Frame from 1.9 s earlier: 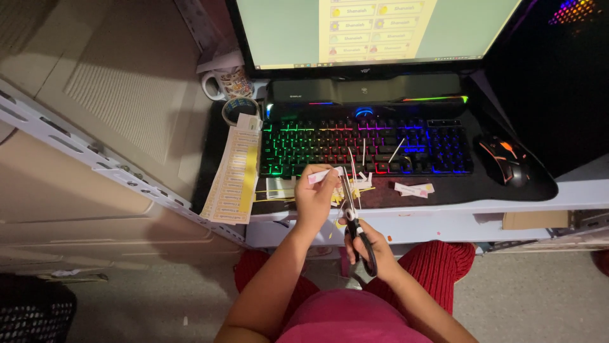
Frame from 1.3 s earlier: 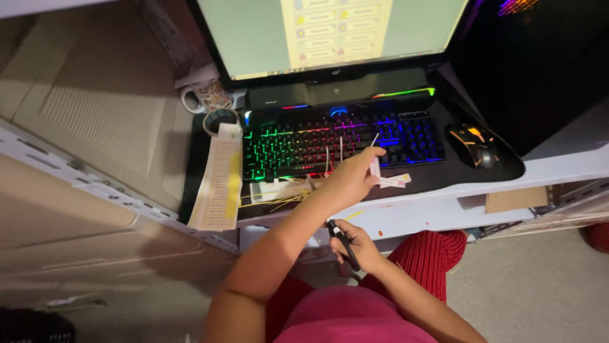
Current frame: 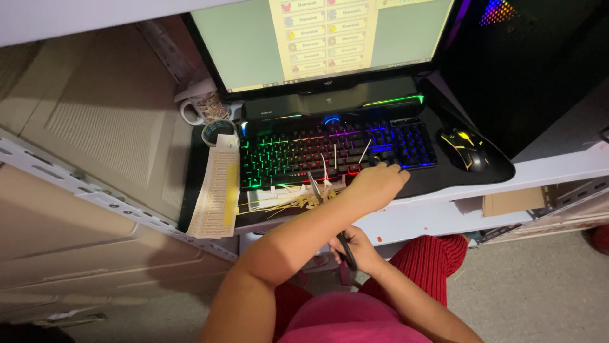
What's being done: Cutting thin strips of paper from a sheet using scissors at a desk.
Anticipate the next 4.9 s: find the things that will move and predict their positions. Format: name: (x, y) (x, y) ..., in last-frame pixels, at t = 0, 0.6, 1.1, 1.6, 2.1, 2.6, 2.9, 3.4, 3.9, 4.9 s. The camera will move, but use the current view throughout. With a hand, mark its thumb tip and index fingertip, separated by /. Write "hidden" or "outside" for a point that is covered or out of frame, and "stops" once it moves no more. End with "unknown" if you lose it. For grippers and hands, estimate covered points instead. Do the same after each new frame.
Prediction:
black-handled scissors: (337, 232) (332, 213) (334, 186) (330, 187) (328, 186) (329, 186) (329, 186) (331, 185) (329, 184) (349, 171)
long label strip with yellow backing: (231, 191) (231, 191) (231, 191) (231, 191) (231, 191) (222, 182) (221, 183) (211, 182) (202, 180) (290, 214)
left hand: (393, 188)/(399, 180) (256, 195)/(255, 178) (229, 197)/(223, 200) (231, 196)/(219, 195) (230, 194)/(218, 191) (231, 195)/(219, 196) (228, 195)/(219, 194) (217, 193)/(213, 192) (214, 196)/(208, 179) (285, 215)/(293, 232)
right hand: (328, 238)/(325, 235) (329, 238)/(325, 225) (326, 207)/(320, 195) (323, 210)/(317, 198) (321, 210)/(316, 196) (322, 210)/(317, 196) (322, 210)/(317, 195) (323, 209)/(319, 196) (322, 208)/(317, 197) (319, 202)/(333, 171)

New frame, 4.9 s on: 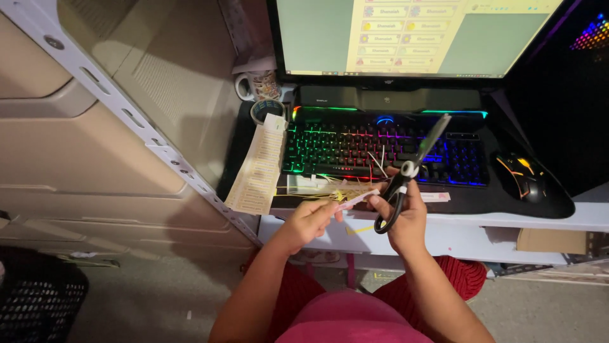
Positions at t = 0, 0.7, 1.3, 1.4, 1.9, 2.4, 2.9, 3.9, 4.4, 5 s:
black-handled scissors: (408, 171) (417, 174) (405, 180) (405, 181) (406, 181) (386, 191) (397, 177) (412, 175) stops
long label strip with yellow backing: (353, 201) (353, 201) (349, 206) (350, 206) (356, 205) (348, 210) (337, 195) (345, 201) (344, 201) (359, 201)
small white name label: hidden hidden hidden hidden hidden (352, 200) (261, 154) (264, 166) stops
left hand: (334, 202)/(338, 220) (334, 207)/(345, 197) (351, 212)/(354, 198) (352, 213)/(356, 198) (348, 205)/(354, 199) (348, 203)/(350, 225) (266, 162)/(255, 155) unknown
right hand: (371, 197)/(390, 169) (376, 200)/(392, 172) (362, 209)/(385, 174) (360, 210)/(385, 176) (360, 209)/(385, 174) (357, 208)/(377, 179) (365, 199)/(382, 175) (375, 197)/(391, 175) stops

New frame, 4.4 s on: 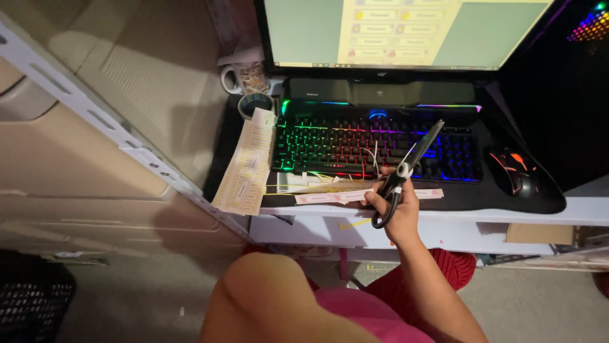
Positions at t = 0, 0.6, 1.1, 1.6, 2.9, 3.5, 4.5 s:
black-handled scissors: (402, 171) (403, 172) (414, 172) (412, 173) (375, 221) (367, 216) (366, 213)
long label strip with yellow backing: (334, 197) (349, 197) (340, 206) (340, 187) (331, 178) stops
left hand: outside (347, 215)/(347, 185) (327, 250)/(340, 199) (361, 187)/(354, 190) (348, 175)/(350, 176) stops
right hand: (366, 193)/(383, 169) (364, 193)/(381, 170) (372, 188)/(392, 168) (370, 188)/(390, 168) (367, 246)/(357, 224) (366, 238)/(351, 221) (366, 237)/(349, 219)

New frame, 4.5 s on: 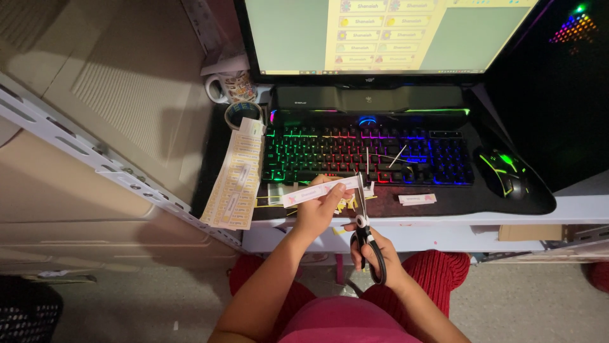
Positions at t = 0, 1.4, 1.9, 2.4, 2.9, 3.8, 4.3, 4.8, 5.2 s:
long label strip with yellow backing: (322, 191) (321, 190) (323, 195) (330, 166) (343, 164) stops
left hand: (341, 188)/(342, 189) (342, 188)/(343, 189) (345, 189)/(336, 189) (341, 187)/(334, 178) (346, 189)/(347, 184) (350, 194)/(350, 183) stops

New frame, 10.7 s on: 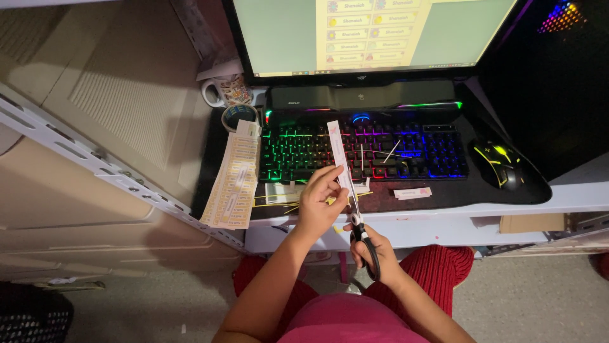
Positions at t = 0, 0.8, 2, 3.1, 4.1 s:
long label strip with yellow backing: (340, 158) (342, 159) (342, 170) (344, 175) (346, 181)

